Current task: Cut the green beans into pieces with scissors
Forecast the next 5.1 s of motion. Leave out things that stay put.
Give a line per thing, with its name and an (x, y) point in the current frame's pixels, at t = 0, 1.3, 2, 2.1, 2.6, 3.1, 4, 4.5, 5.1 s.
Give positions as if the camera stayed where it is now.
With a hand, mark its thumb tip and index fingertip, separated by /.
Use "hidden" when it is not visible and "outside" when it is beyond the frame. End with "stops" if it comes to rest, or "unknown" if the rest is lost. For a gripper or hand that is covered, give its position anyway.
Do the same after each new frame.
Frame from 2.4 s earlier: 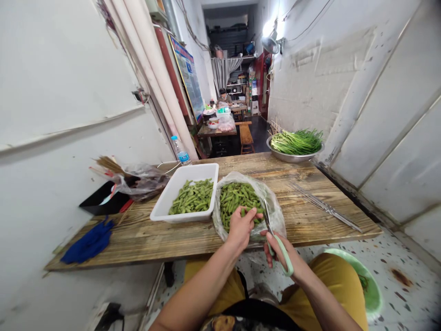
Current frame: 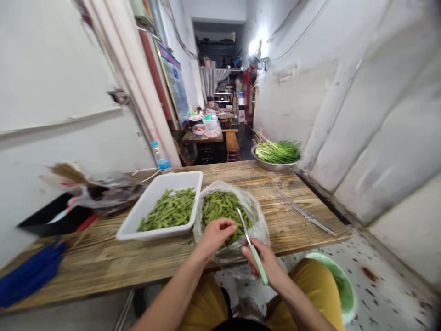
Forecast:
green bean pod: hidden hidden hidden (219, 207) (233, 226) (235, 230) hidden hidden hidden
left hand: (237, 228)/(235, 227) (233, 224)/(229, 225) (221, 208)/(221, 209) (223, 209)/(225, 209) (236, 225)/(235, 226) (237, 219)/(232, 223) (226, 204)/(230, 206) (239, 223)/(239, 228) (230, 216)/(227, 220)

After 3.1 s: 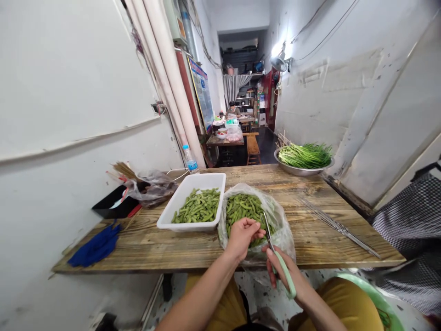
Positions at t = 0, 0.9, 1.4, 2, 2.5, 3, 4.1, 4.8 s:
left hand: (263, 222)/(257, 225) (252, 205)/(255, 207) (265, 226)/(264, 231) (256, 217)/(252, 221) (258, 221)/(255, 224) (238, 216)/(237, 216) (266, 233)/(264, 231) (261, 222)/(260, 224)
right hand: (266, 249)/(263, 255) (271, 254)/(267, 257) (267, 252)/(265, 253) (267, 253)/(264, 260) (266, 250)/(262, 254) (275, 249)/(271, 253) (268, 255)/(269, 262) (269, 254)/(265, 258)

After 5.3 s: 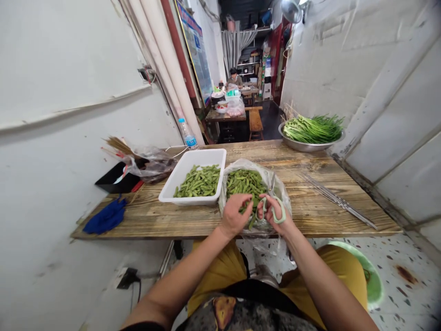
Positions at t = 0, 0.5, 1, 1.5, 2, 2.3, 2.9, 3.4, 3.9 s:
scissors with mint green handles: (269, 204) (284, 203) (271, 237) (270, 234) (278, 225) (278, 228) (270, 230) stops
left hand: (251, 202)/(253, 197) (254, 224)/(254, 221) (253, 209)/(249, 212) (259, 212)/(254, 217) (227, 189)/(229, 186) (248, 205)/(250, 206) (250, 204)/(251, 201) (260, 204)/(256, 200) (256, 199)/(250, 193)
right hand: (267, 194)/(262, 195) (275, 204)/(270, 202) (262, 238)/(260, 234) (260, 233)/(259, 237) (274, 223)/(268, 225) (272, 227)/(269, 231) (263, 231)/(262, 237) (261, 229)/(261, 233) (261, 231)/(259, 230)

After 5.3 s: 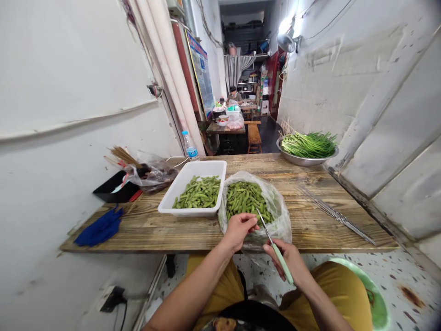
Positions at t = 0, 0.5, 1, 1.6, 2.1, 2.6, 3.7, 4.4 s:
green bean pod: hidden hidden (255, 219) (251, 219) (261, 223) (197, 178) hidden hidden
left hand: (259, 219)/(258, 218) (247, 213)/(244, 215) (258, 218)/(257, 223) (257, 213)/(254, 216) (263, 218)/(258, 219) (202, 177)/(202, 175) (228, 214)/(229, 210) (245, 202)/(246, 200)
right hand: (263, 246)/(264, 248) (271, 242)/(265, 245) (263, 244)/(260, 240) (269, 243)/(264, 243) (269, 243)/(265, 246) (270, 239)/(267, 246) (268, 253)/(265, 251) (267, 251)/(263, 251)

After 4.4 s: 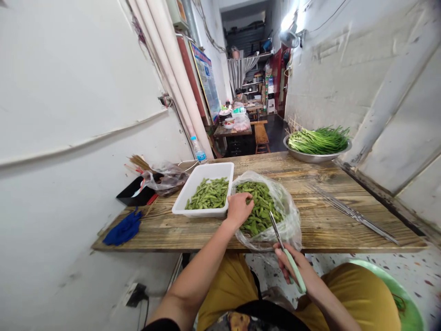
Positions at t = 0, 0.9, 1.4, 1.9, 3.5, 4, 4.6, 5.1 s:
green bean pod: (250, 200) (262, 214) (264, 222) (214, 195) hidden hidden hidden hidden
left hand: (253, 201)/(254, 200) (266, 216)/(263, 215) (267, 215)/(259, 218) (223, 194)/(220, 193) (259, 207)/(255, 209) (263, 214)/(262, 226) (260, 208)/(262, 207) (271, 209)/(272, 211)
right hand: (276, 249)/(273, 249) (275, 246)/(273, 245) (279, 239)/(272, 246) (279, 242)/(275, 244) (274, 251)/(269, 246) (271, 252)/(268, 243) (279, 247)/(276, 247) (285, 247)/(279, 247)

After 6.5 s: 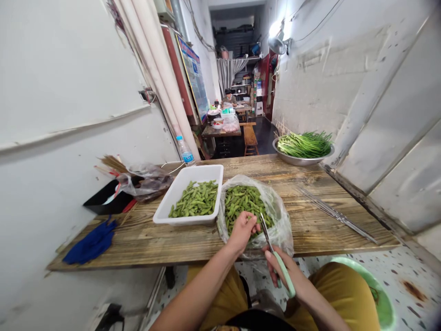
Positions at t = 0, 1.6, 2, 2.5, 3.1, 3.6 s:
green bean pod: hidden (237, 209) (253, 229) (257, 233) (251, 218) (256, 227)
left hand: (258, 216)/(255, 219) (241, 210)/(242, 214) (257, 228)/(252, 239) (260, 232)/(256, 239) (257, 217)/(249, 216) (257, 221)/(250, 224)
right hand: (265, 252)/(262, 253) (266, 254)/(263, 254) (267, 261)/(264, 248) (269, 264)/(269, 263) (272, 250)/(268, 260) (267, 249)/(262, 249)

